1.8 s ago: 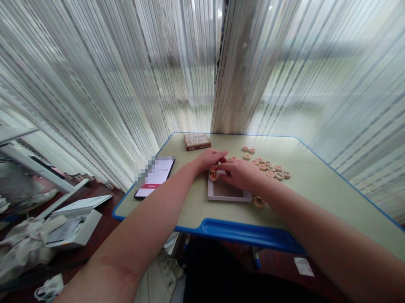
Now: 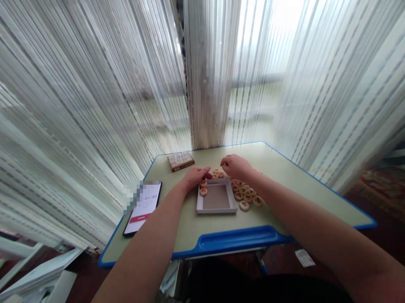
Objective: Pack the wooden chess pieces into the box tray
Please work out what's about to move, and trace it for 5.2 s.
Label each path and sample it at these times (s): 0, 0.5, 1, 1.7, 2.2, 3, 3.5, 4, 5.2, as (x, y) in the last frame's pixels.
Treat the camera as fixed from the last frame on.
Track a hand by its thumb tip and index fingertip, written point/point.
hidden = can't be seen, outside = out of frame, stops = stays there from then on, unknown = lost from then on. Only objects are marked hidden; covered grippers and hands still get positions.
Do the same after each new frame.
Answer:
round wooden chess piece with red character: hidden hidden hidden hidden hidden (220, 175) (220, 173) (215, 171) (208, 187)
left hand: (212, 166)/(212, 177) (211, 166)/(212, 177) (211, 166)/(211, 177) (205, 161)/(206, 172) (205, 162)/(206, 172) stops
right hand: (223, 165)/(221, 166) (225, 164)/(222, 160) (221, 169)/(218, 167) (217, 175)/(212, 173) (217, 172)/(211, 171) (222, 172)/(217, 173) (221, 173)/(217, 172) (214, 170)/(212, 170) (211, 191)/(209, 186)

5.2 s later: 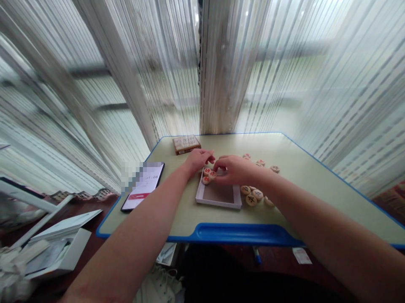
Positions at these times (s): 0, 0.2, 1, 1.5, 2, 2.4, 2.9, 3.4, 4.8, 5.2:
round wooden chess piece with red character: hidden hidden hidden hidden hidden hidden (234, 162) (232, 163) (219, 185) (217, 188)
right hand: (215, 179)/(215, 174) (209, 179)/(212, 174) (206, 180)/(206, 179) (218, 169)/(216, 167) (233, 158)/(229, 158) (233, 158)/(231, 160) (234, 160)/(234, 159) (230, 161)/(233, 161) (223, 187)/(220, 185) (221, 188)/(220, 187)

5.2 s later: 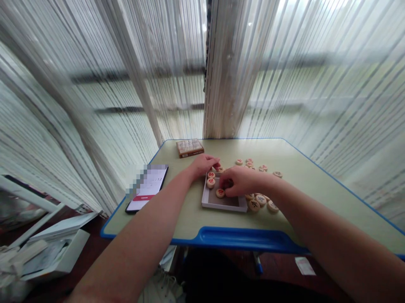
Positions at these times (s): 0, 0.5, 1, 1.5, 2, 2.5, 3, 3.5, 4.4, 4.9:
round wooden chess piece with red character: (220, 193) (215, 194) (212, 194) (209, 192) stops
right hand: (224, 193)/(223, 192) (223, 196)/(223, 194) (214, 196)/(219, 193) (209, 193)/(217, 191) (209, 192)/(218, 192) (215, 184)/(211, 182) (215, 183)/(209, 182) (216, 177)/(212, 176) (217, 175)/(212, 173) (213, 184)/(209, 183)

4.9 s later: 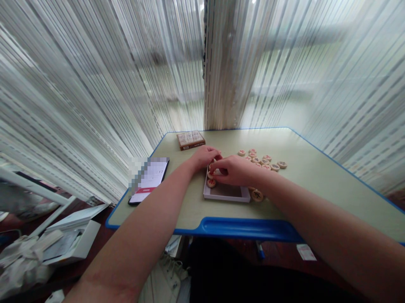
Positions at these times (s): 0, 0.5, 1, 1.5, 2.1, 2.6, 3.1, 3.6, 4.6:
left hand: (221, 152)/(221, 160) (221, 152)/(221, 160) (222, 152)/(221, 160) (222, 151)/(221, 159) (226, 154)/(224, 160) (228, 151)/(228, 158) (224, 147)/(225, 155) (225, 147)/(224, 156) (232, 149)/(228, 160)
right hand: (215, 176)/(211, 174) (216, 175)/(212, 175) (214, 179)/(212, 175) (212, 183)/(219, 183) (251, 127)/(250, 134) (239, 151)/(237, 151) (244, 151)/(238, 150) (244, 153)/(234, 151) (269, 169)/(258, 165)

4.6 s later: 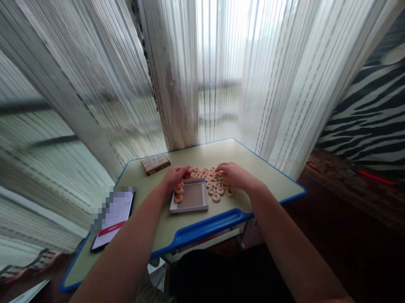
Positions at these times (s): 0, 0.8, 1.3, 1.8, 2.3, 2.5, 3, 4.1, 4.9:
left hand: (191, 164)/(191, 173) (194, 176)/(193, 177) (193, 179)/(193, 178) (192, 178)/(192, 177) (192, 177)/(192, 176) (192, 177)/(191, 176) (192, 177)/(191, 176) (178, 157)/(191, 162) (189, 162)/(198, 175)
right hand: (222, 173)/(214, 172) (209, 179)/(207, 182) (211, 180)/(207, 183) (209, 179)/(208, 181) (214, 176)/(208, 177) (214, 177)/(209, 178) (215, 176)/(210, 177) (217, 173)/(215, 168) (216, 173)/(214, 172)

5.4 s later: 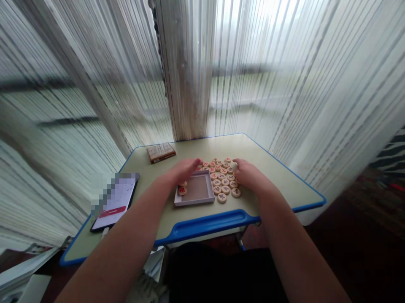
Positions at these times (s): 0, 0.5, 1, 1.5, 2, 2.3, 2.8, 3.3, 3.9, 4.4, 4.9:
round wooden chess piece: (234, 166) (237, 170) (234, 169) (233, 169) (226, 164) (212, 164) (216, 162) (211, 163) stops
left hand: (202, 159)/(204, 165) (199, 159)/(200, 169) (199, 159)/(199, 170) (199, 159)/(200, 167) (196, 152)/(202, 160) (195, 147)/(208, 155) (198, 147)/(217, 158) (209, 163)/(212, 166) (209, 166)/(206, 166) (209, 164)/(207, 164) (206, 163)/(203, 163)
right hand: (239, 169)/(233, 159) (239, 170)/(235, 170) (235, 168)/(232, 168) (234, 168)/(230, 169) (227, 166)/(225, 162) (212, 170)/(209, 163) (212, 166)/(216, 162) (211, 167)/(209, 159) (211, 169)/(208, 160) (208, 172)/(209, 164) (211, 170)/(207, 162)

